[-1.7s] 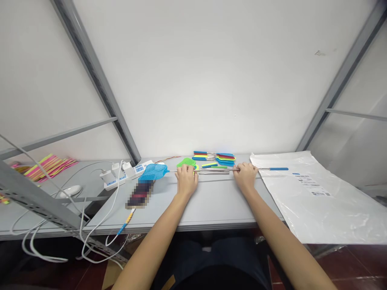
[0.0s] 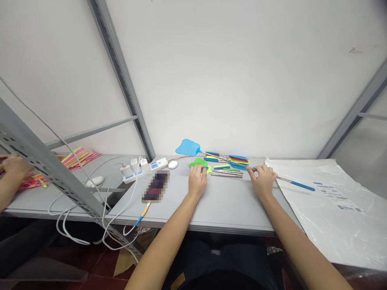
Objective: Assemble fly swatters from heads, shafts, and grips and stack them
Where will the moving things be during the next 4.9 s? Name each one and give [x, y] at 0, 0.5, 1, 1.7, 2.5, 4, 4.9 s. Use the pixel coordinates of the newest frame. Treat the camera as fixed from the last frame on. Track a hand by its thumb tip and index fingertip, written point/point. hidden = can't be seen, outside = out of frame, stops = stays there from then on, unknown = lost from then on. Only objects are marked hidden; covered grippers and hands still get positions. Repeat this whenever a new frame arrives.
blue telescopic fly swatter: [245, 167] [233, 173] [242, 174] [236, 174] [238, 175] [214, 169] [203, 156]
left hand: [204, 169]/[207, 167] [194, 166]/[205, 166] [211, 165]/[222, 167] [193, 166]/[198, 163] [198, 167]/[207, 165] [193, 155]/[202, 157] [193, 150]/[202, 151]
right hand: [248, 168]/[252, 171] [240, 172]/[243, 174] [238, 172]/[242, 175] [232, 174]/[236, 175] [229, 173]/[235, 176] [231, 180]/[234, 184] [222, 168]/[226, 173]

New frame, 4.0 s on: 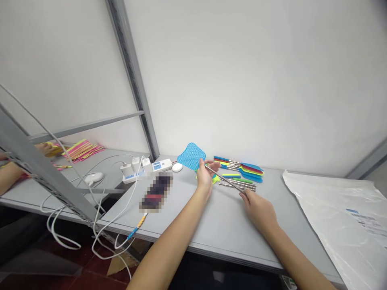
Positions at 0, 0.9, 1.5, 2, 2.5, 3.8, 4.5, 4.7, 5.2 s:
blue telescopic fly swatter: [225, 180] [213, 162] [215, 169] [217, 170] [219, 168] [236, 168] [235, 159] [238, 156] [237, 158]
left hand: [202, 160]/[211, 163] [201, 154]/[212, 156] [209, 160]/[219, 165] [212, 162]/[221, 168] [220, 164]/[229, 172] [229, 172]/[227, 176] [231, 159]/[230, 161] [236, 156]/[235, 158] [236, 159]/[237, 158]
right hand: [244, 194]/[247, 199] [234, 179]/[238, 185] [233, 185]/[236, 193] [232, 185]/[236, 193] [235, 182]/[234, 183] [257, 172]/[255, 173] [257, 168]/[260, 159] [259, 167]/[259, 158] [252, 170]/[255, 161]

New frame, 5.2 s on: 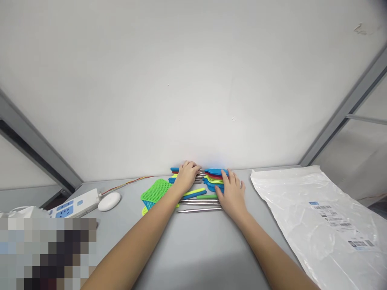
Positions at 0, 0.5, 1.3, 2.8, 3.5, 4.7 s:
blue telescopic fly swatter: [201, 170] [200, 171] [200, 173] [200, 175] [200, 178] [198, 182]
left hand: [199, 171]/[202, 169] [195, 173]/[198, 173] [194, 179]/[195, 175] [195, 191]/[198, 181] [204, 183]/[200, 180] [176, 219]/[181, 209]
right hand: [219, 185]/[222, 171] [221, 184]/[220, 177] [222, 184]/[222, 176] [194, 217]/[195, 213] [193, 218]/[196, 215] [197, 216]/[196, 218]

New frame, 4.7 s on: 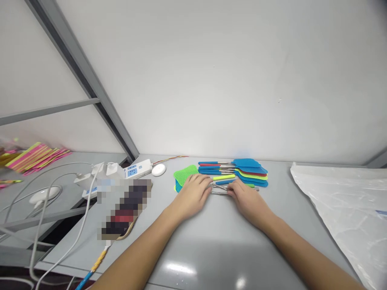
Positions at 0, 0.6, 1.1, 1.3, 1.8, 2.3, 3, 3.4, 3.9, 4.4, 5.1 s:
green swatter head: [185, 175] [183, 178] [189, 176] [192, 179] [193, 185] [190, 187] [200, 221] [208, 229] [203, 227] [201, 231] [177, 214]
green grip: [239, 184] [239, 184] [239, 184] [239, 184] [239, 184] [239, 184] [239, 184] [238, 184] [238, 176] [237, 182] [243, 206]
metal shaft: [230, 195] [230, 195] [230, 195] [230, 195] [230, 195] [223, 197] [234, 205] [234, 205] [234, 205] [231, 203] [224, 201]
blue swatter head: [178, 186] [174, 187] [191, 187] [188, 187] [178, 187] [188, 189] [188, 189] [188, 189] [188, 189] [188, 189] [173, 178]
yellow swatter head: hidden [197, 194] [193, 192] [195, 193] [200, 196] [200, 191] [200, 191] [200, 191] [200, 191] [200, 191] [183, 180]
left hand: [212, 188]/[216, 182] [208, 197]/[210, 187] [196, 192]/[197, 183] [199, 190]/[199, 183] [208, 192]/[209, 191] [207, 190]/[207, 189] [230, 226]/[222, 223] [240, 239]/[232, 232] [232, 220]/[226, 216] [228, 208]/[227, 202] [213, 199]/[210, 192]
right hand: [230, 191]/[229, 192] [228, 199]/[232, 201] [236, 193]/[230, 190] [234, 194]/[230, 189] [222, 203]/[227, 191] [225, 198]/[224, 197] [246, 182]/[243, 183] [244, 182]/[244, 184] [246, 175]/[245, 178] [240, 184]/[241, 187] [244, 206]/[251, 212]

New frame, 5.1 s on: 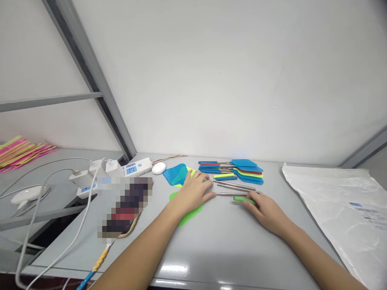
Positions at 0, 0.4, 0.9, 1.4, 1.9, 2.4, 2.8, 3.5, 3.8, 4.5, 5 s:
green swatter head: [184, 207] [188, 197] stops
green grip: [244, 200] [258, 191] [264, 181] [263, 160] [260, 169] [258, 169] [258, 179] [250, 177] [251, 181] [248, 183] [248, 184]
metal shaft: [229, 194] [235, 198] [229, 178] [225, 167] [227, 175] [228, 175] [232, 187] [229, 185] [231, 188] [231, 192] [232, 193]
left hand: [216, 195]/[213, 188] [225, 196]/[221, 198] [209, 177]/[209, 182] [204, 172]/[203, 178] [205, 176]/[204, 182] [208, 179]/[207, 185] [218, 187]/[215, 195] [219, 189]/[217, 195] [218, 190]/[215, 198] [221, 195]/[221, 202] [225, 195]/[221, 203]
right hand: [245, 200]/[251, 206] [258, 191]/[258, 196] [262, 185]/[259, 188] [256, 173]/[250, 179] [253, 184]/[249, 185] [254, 187]/[250, 186] [251, 195]/[248, 192] [251, 194]/[248, 191] [251, 196]/[248, 194] [248, 199]/[247, 198] [247, 200]/[246, 199]

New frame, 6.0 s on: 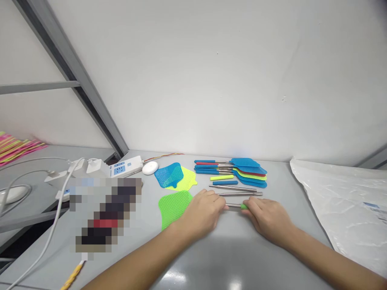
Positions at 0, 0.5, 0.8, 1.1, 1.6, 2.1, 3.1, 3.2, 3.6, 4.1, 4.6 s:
green grip: [246, 207] [246, 207] [246, 207] [253, 208] [263, 208] [238, 205] [236, 192] stops
metal shaft: [232, 205] [234, 206] [236, 206] [237, 207] [239, 208] [225, 204] [225, 190] stops
left hand: [226, 207]/[220, 213] [230, 208]/[222, 214] [232, 209]/[223, 213] [234, 211]/[226, 215] [241, 215]/[232, 216] [220, 206]/[213, 207] [236, 234]/[235, 210] [235, 236]/[234, 204] [236, 234]/[232, 204] stops
right hand: [245, 209]/[248, 210] [244, 210]/[250, 212] [244, 210]/[248, 211] [243, 210]/[246, 211] [243, 212]/[245, 216] [241, 209]/[240, 204] [242, 235]/[230, 211] [242, 246]/[230, 205] [241, 250]/[231, 203] [240, 244]/[231, 202] unknown

